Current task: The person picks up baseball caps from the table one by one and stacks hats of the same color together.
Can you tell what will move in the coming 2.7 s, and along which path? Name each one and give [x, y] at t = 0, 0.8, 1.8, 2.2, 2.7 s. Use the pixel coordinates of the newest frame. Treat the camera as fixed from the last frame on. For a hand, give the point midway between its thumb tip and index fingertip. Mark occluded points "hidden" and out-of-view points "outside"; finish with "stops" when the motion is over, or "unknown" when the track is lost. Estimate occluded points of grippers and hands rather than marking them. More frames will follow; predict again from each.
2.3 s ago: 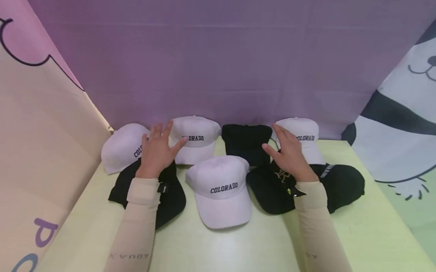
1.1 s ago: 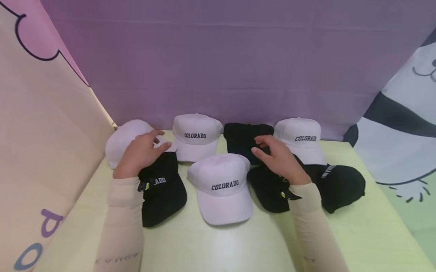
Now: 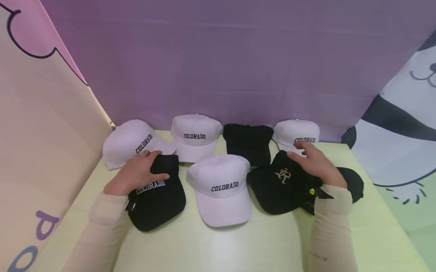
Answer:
left hand: [166, 164] [172, 171] [176, 171] stops

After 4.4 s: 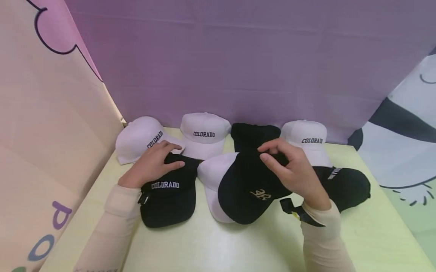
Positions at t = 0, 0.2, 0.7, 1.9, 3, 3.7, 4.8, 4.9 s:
black cap with gold R logo: [253, 186] [240, 194] [213, 201] [167, 194] stops
left hand: [184, 156] [181, 154] [176, 150] [156, 146] [146, 146] [147, 148] [158, 166] [158, 167]
right hand: [262, 155] [246, 160] [207, 167] [141, 160] [134, 150] [141, 148] [156, 155] [156, 155]

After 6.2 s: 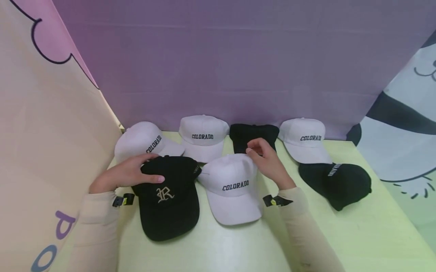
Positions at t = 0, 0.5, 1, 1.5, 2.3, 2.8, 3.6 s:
left hand: [162, 168] [169, 167] [171, 168] [171, 168] [173, 167] stops
right hand: [248, 148] [263, 148] [269, 155] [268, 159] [269, 156] [273, 147] [276, 142]

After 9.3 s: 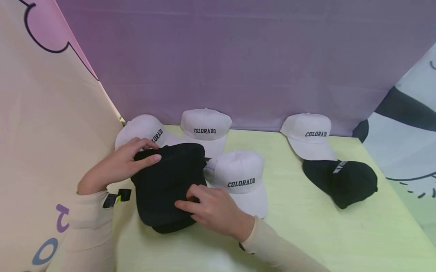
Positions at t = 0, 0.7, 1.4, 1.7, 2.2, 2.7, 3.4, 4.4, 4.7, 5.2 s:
left hand: [160, 155] [162, 158] [164, 160] [165, 161] [167, 163] stops
right hand: [185, 206] [186, 211] [188, 213] [189, 214] [190, 214] [188, 214] [185, 215] [222, 166] [248, 150] [296, 135]

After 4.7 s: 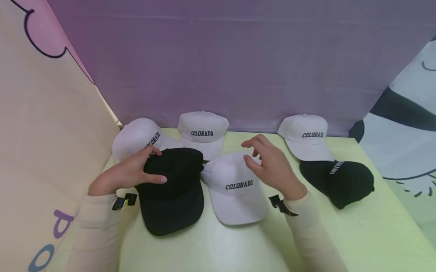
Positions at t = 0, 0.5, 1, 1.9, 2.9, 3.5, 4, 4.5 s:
black COLORADO cap: [341, 182] [341, 182] [341, 182] [340, 181] hidden [344, 184] [348, 184] [362, 181]
right hand: [245, 151] [292, 136] [342, 141] [367, 162] unknown

